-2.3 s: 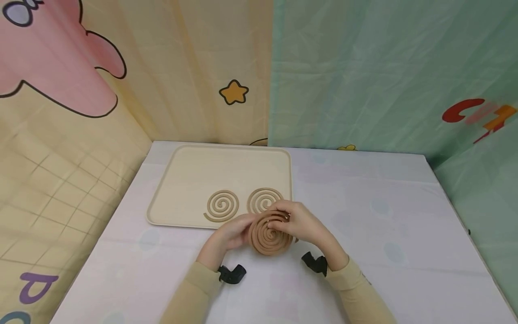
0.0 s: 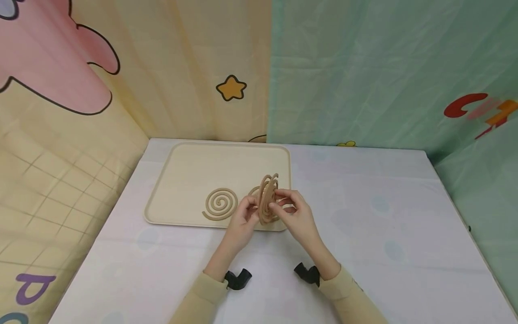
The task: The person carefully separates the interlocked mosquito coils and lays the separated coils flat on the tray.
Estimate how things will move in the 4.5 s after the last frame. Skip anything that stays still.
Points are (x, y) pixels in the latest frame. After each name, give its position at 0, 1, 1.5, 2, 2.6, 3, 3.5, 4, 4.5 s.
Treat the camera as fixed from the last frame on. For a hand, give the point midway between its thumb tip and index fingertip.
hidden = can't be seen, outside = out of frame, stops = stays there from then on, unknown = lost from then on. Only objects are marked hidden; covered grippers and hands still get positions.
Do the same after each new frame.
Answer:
brown spiral mosquito coil: (265, 200) (267, 200) (261, 205) (258, 213) (258, 215) (258, 212) (259, 205) stops
brown spiral mosquito coil: (271, 199) (276, 202) (269, 206) (264, 215) (264, 217) (266, 214) (273, 206) stops
left hand: (259, 210) (263, 214) (256, 205) (256, 209) (257, 213) (256, 204) (252, 195) (251, 192) (256, 196)
right hand: (271, 199) (273, 202) (269, 209) (266, 214) (265, 215) (268, 212) (272, 205) stops

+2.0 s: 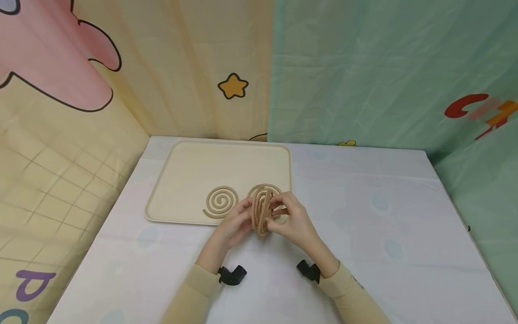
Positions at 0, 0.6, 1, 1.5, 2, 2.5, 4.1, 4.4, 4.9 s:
brown spiral mosquito coil: (259, 212) (259, 214) (259, 211) (260, 204) (262, 203) (263, 202) (256, 203) (254, 202) (245, 200)
brown spiral mosquito coil: (265, 213) (265, 215) (267, 212) (275, 205) (277, 202) (275, 204) (268, 201) (280, 193) hidden
left hand: (257, 208) (258, 211) (258, 203) (253, 194) (253, 190) (257, 195) (250, 192) (247, 192) (241, 193)
right hand: (267, 213) (267, 214) (270, 210) (273, 204) (274, 202) (273, 204) (270, 201) (279, 193) unknown

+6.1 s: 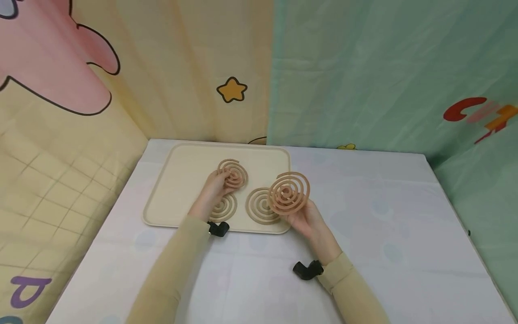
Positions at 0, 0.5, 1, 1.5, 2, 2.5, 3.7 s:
brown spiral mosquito coil: (289, 193) (289, 194) (290, 195) (291, 195) (287, 197) (281, 194) (271, 171)
left hand: (228, 171) (218, 170) (225, 175) (229, 183) (263, 192) (263, 194) (237, 186)

